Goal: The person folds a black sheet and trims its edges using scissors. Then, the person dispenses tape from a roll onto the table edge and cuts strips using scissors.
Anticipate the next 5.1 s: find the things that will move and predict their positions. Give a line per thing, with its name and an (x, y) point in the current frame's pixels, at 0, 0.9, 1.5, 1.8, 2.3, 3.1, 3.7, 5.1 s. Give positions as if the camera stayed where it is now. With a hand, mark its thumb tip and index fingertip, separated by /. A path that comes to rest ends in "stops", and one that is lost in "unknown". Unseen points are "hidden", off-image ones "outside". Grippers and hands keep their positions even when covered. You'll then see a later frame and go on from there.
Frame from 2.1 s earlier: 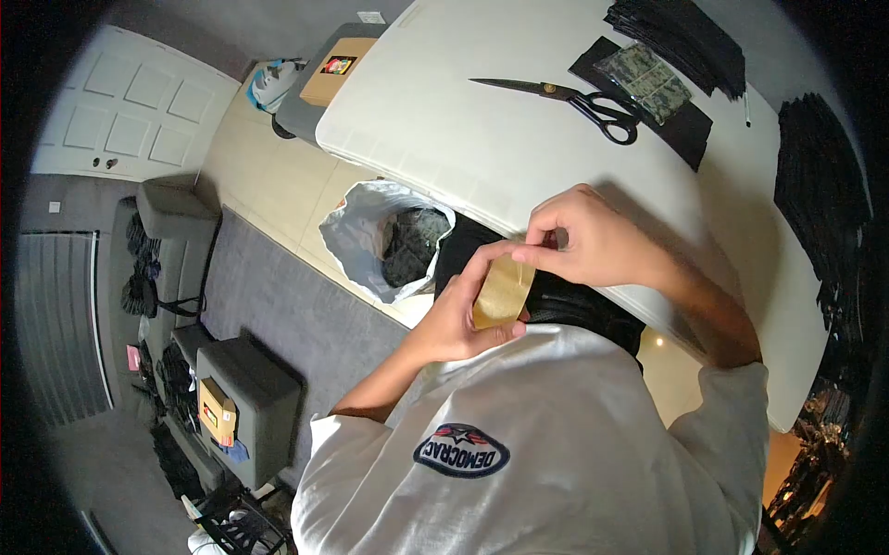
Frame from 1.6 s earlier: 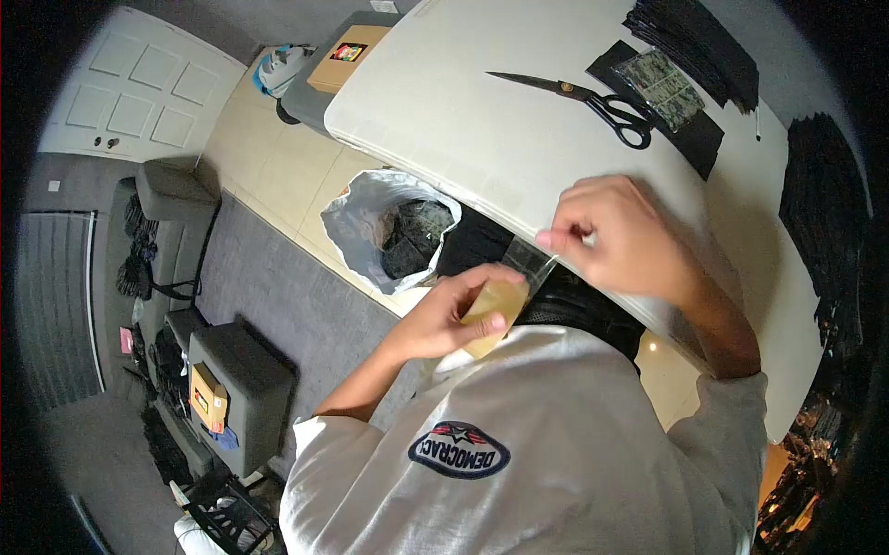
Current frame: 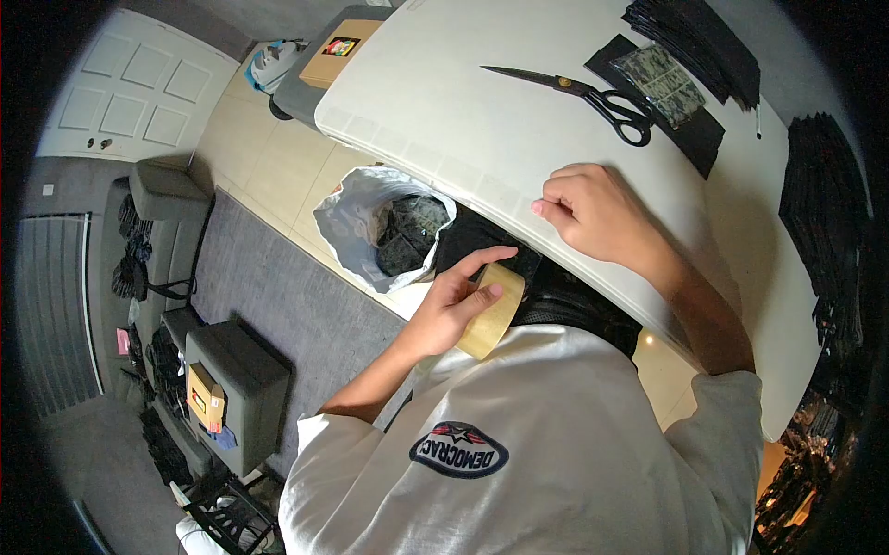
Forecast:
large black tailor scissors: (576, 87) (576, 87) (576, 87) (577, 88) (604, 129) (635, 325) (600, 290) (574, 84)
left hand: (501, 290)/(513, 254) (502, 292)/(515, 256) (502, 293)/(515, 253) (502, 292)/(516, 254) (502, 293)/(515, 257) (502, 292)/(514, 254) (504, 288)/(515, 254) (514, 339)/(502, 254)
right hand: (540, 206)/(565, 210) (571, 224)/(584, 209) (551, 304)/(540, 226) (625, 119)/(616, 95) (639, 183)/(631, 190) (643, 384)/(662, 369) (619, 361)/(647, 342) (618, 111)/(608, 87)

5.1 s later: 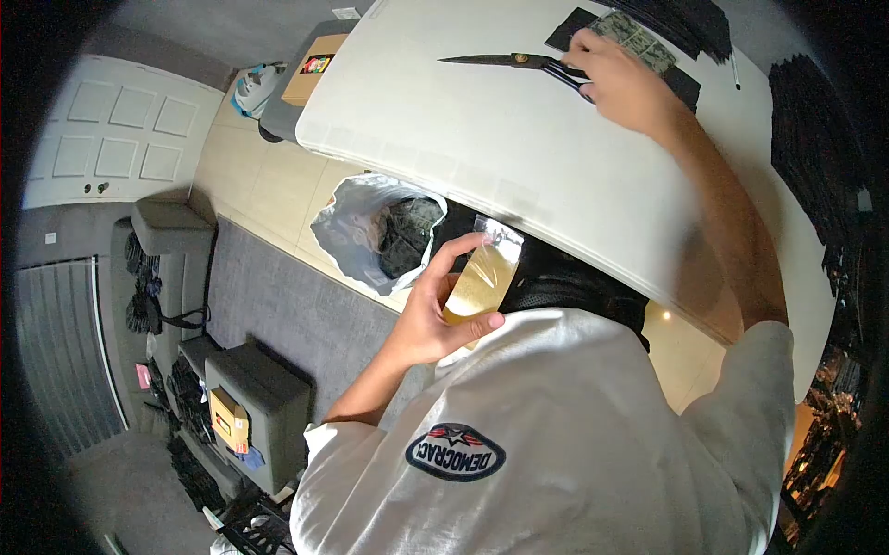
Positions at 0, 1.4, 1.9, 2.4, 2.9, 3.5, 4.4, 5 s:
roll of clear packing tape: (479, 286) (535, 294) (522, 317) stops
left hand: (505, 321)/(483, 238) (555, 310)/(540, 243) (545, 311)/(541, 276) (530, 301)/(537, 274) (526, 294)/(533, 269) stops
right hand: (584, 82)/(569, 59) (542, 224)/(562, 221) (578, 248)/(596, 245) (558, 210)/(579, 211) (556, 204)/(581, 205) (555, 202)/(577, 203) (599, 167)/(609, 168) (588, 81)/(584, 62)

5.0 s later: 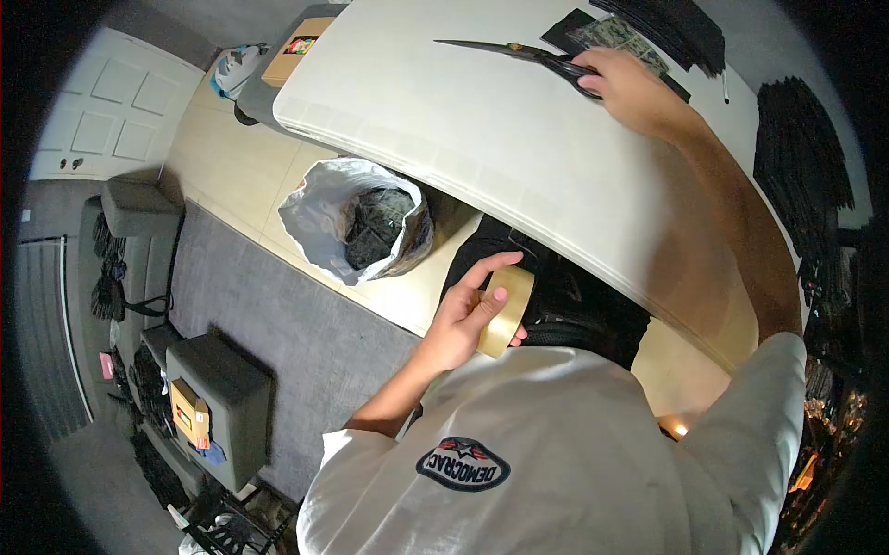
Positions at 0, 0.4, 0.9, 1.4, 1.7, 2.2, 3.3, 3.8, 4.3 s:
roll of clear packing tape: (506, 311) (507, 310) (507, 303) (509, 304) (507, 305) (505, 309) (518, 316) (543, 321) (532, 339)
large black tailor scissors: (531, 54) (632, 222) (646, 321) (620, 290) (611, 282) (604, 278) (505, 41) stops
left hand: (508, 289)/(518, 259) (509, 287)/(520, 260) (505, 286)/(515, 258) (504, 284)/(516, 259) (507, 286)/(517, 260) (504, 292)/(514, 263) (539, 330)/(533, 267) (553, 355)/(556, 278) (549, 330)/(555, 287)
right hand: (581, 78)/(578, 59) (659, 330)/(656, 305) (688, 413)/(678, 361) (657, 366)/(661, 338) (648, 348)/(655, 329) (645, 325)/(655, 322) (553, 226)/(554, 219) (579, 284)/(591, 276) (598, 230)/(612, 229)

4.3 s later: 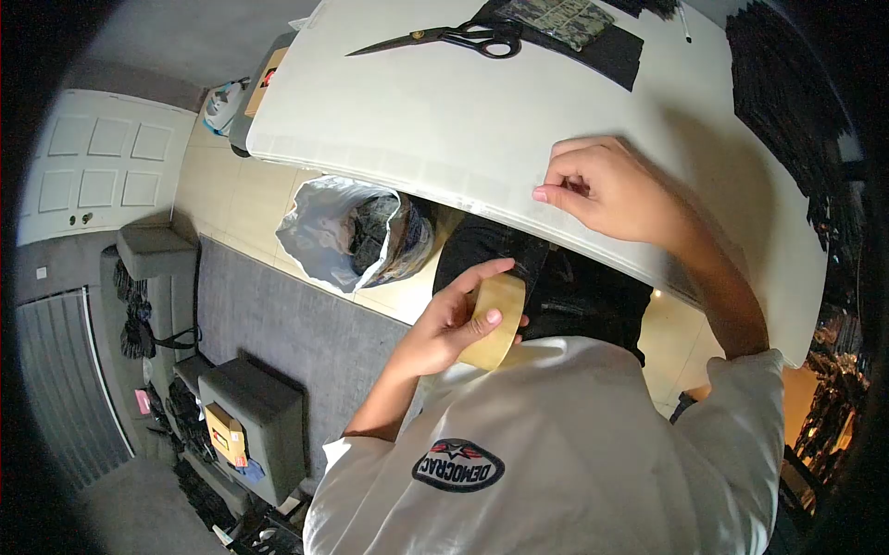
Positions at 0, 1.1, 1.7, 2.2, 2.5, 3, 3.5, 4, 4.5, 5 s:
large black tailor scissors: (435, 36) (435, 36) (435, 36) (435, 36) (435, 36) (435, 36) (434, 35) (594, 179) (647, 315) (616, 280)
right hand: (541, 198)/(561, 194) (530, 196)/(558, 195) (537, 196)/(558, 194) (560, 202)/(592, 189) (539, 276)/(519, 197) (556, 219)/(577, 207) (488, 33)/(475, 25) (632, 243)/(643, 239) (680, 396)/(690, 359) (649, 355)/(662, 325)

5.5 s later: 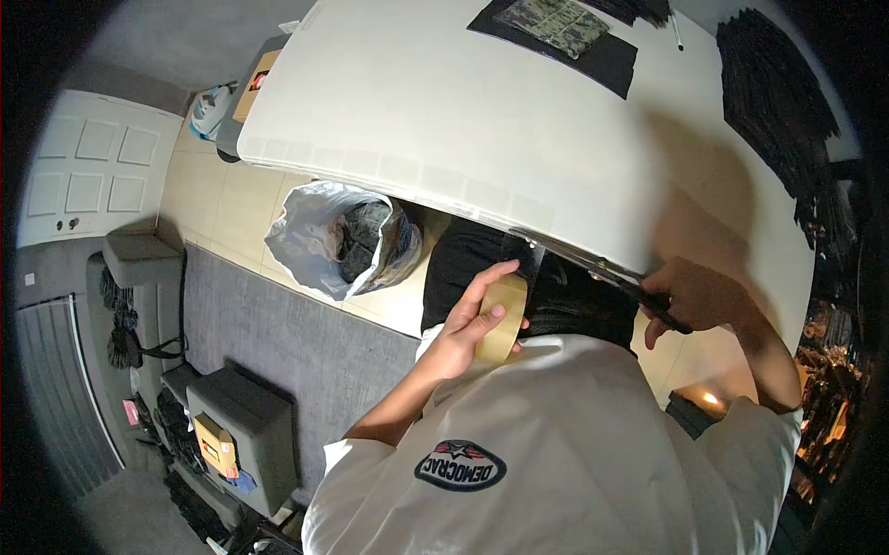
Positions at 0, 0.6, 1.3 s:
roll of clear packing tape: (501, 318) (483, 324) (481, 318)
large black tailor scissors: (606, 271) (579, 152) (450, 44)
left hand: (508, 306)/(516, 265) (479, 323)/(483, 272) (468, 319)/(473, 258)
right hand: (646, 331)/(662, 320) (624, 239)/(643, 206) (498, 75)/(491, 58)

